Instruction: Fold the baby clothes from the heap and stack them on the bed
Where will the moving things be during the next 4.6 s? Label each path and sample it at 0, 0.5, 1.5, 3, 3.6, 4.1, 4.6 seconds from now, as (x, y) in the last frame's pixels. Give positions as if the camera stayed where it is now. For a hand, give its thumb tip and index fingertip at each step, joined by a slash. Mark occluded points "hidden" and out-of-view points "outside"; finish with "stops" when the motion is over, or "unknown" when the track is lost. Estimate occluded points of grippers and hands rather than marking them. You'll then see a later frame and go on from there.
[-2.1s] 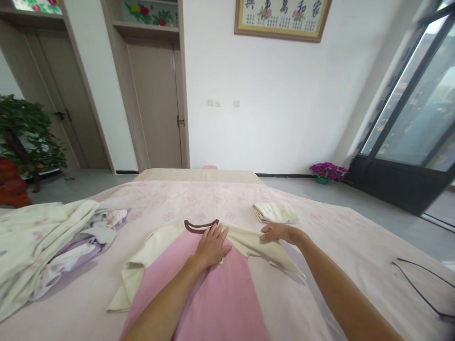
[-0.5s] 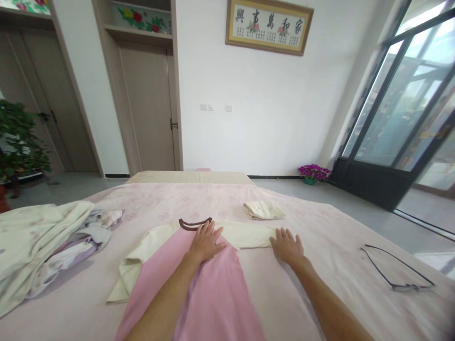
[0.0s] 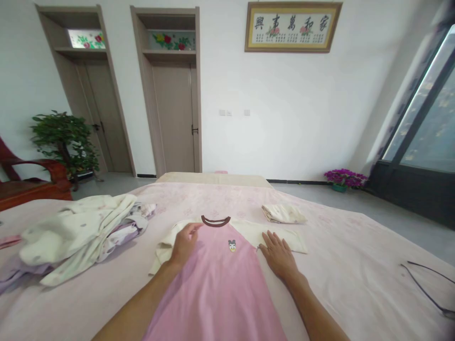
pink baby shirt with cream sleeves: (216, 267) (214, 268) (214, 266) (214, 266) (217, 262) (214, 269) (211, 277)
left hand: (195, 232)/(202, 223) (159, 256)/(155, 261) (135, 231)/(140, 221) unknown
right hand: (262, 247)/(264, 234) (263, 246)/(264, 235) (263, 245)/(264, 235) (266, 243)/(268, 235) (255, 242)/(253, 230) (251, 258)/(251, 242) (272, 296)/(283, 311)

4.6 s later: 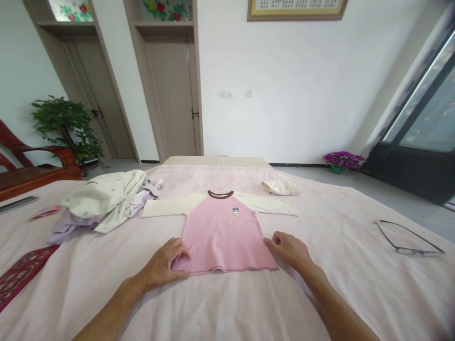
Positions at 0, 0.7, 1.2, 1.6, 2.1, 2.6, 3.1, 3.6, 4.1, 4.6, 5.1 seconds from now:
left hand: (190, 275)/(189, 260) (181, 269)/(184, 268) (172, 266)/(177, 268) (178, 266)/(184, 270) (176, 267)/(182, 270) (174, 270)/(180, 272) (178, 277)/(181, 277) (250, 248)/(253, 240) (278, 290)/(282, 260) (275, 291)/(285, 264) (270, 280)/(283, 265)
right hand: (269, 239)/(276, 248) (266, 246)/(265, 238) (273, 253)/(271, 241) (264, 257)/(265, 257) (268, 264)/(261, 265) (272, 264)/(259, 264) (274, 267)/(262, 269) (272, 261)/(263, 262) (260, 213)/(257, 207) (252, 205)/(249, 201) (272, 206)/(274, 199)

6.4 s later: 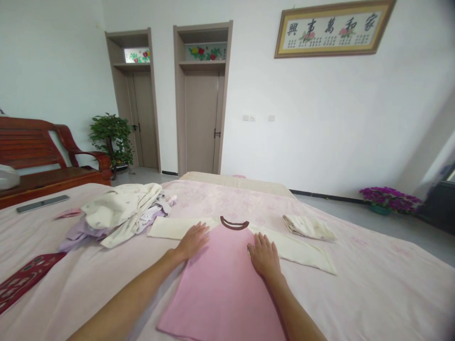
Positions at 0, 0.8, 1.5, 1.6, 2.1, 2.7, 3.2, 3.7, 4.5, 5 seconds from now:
pink baby shirt with cream sleeves: (229, 265) (229, 267) (229, 267) (228, 266) (229, 268) (228, 268) (227, 274) (246, 274) (242, 277) (239, 274)
left hand: (209, 239)/(210, 230) (163, 223)/(167, 221) (196, 233)/(196, 233) (200, 241)/(201, 241) (202, 242)/(198, 253) (194, 263)/(197, 256) (175, 299)/(175, 300) (218, 311)/(215, 314) (221, 279)/(222, 259) (220, 256)/(225, 247)
right hand: (251, 246)/(256, 235) (251, 246)/(256, 235) (252, 245)/(256, 235) (252, 245)/(256, 235) (249, 246)/(245, 240) (215, 245)/(213, 242) (236, 217)/(234, 209) (265, 218)/(263, 211) (261, 246)/(264, 239) unknown

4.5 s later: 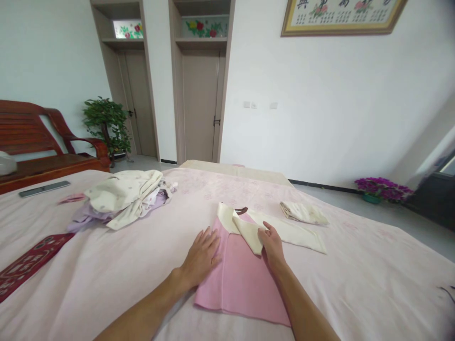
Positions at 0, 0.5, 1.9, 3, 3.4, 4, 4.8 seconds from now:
left hand: (222, 255)/(223, 239) (222, 236)/(226, 229) (216, 209)/(220, 210) (217, 205)/(215, 207) (210, 199)/(214, 200) (233, 233)/(229, 220) (234, 235)/(230, 222)

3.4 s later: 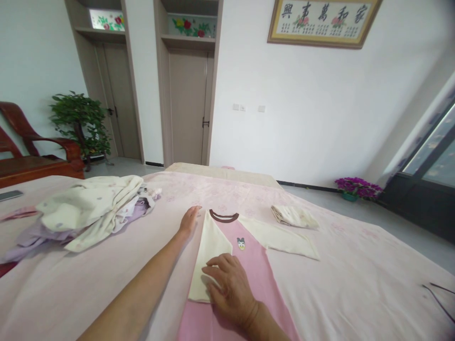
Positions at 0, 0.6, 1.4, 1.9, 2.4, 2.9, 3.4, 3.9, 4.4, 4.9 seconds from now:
pink baby shirt with cream sleeves: (229, 265) (226, 268) (227, 269) (230, 271) (233, 270) (235, 273) (235, 274) (229, 272) (223, 270) (225, 271)
left hand: (198, 208)/(203, 208) (224, 246)/(219, 231) (224, 248)/(220, 232) (227, 255)/(224, 239) (237, 288)/(236, 262) (234, 234)/(239, 233) (235, 221)/(234, 220) (220, 211)/(218, 209) (212, 212)/(210, 211) (210, 222)/(208, 220)
right hand: (210, 286)/(202, 278) (235, 287)/(230, 267) (256, 292)/(258, 267) (261, 295)/(259, 269) (312, 248)/(320, 247) (266, 230)/(264, 226) (281, 297)/(278, 273) (275, 307)/(262, 274) (251, 303)/(243, 277) outside

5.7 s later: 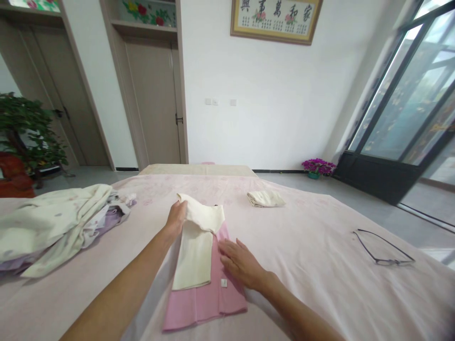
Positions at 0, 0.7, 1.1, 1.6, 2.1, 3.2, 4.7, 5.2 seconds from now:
left hand: (189, 202)/(192, 204) (225, 256)/(233, 244) (225, 263)/(233, 253) (224, 264)/(226, 268) (212, 243)/(220, 232) (223, 301)/(231, 265) (171, 281)/(177, 283) (172, 282)/(181, 281)
right hand: (223, 258)/(217, 245) (220, 213)/(217, 211) (225, 213)/(221, 209) (224, 212)/(222, 206) (222, 215)/(221, 208) (218, 244)/(214, 229) (232, 278)/(227, 277) (233, 273)/(222, 267)

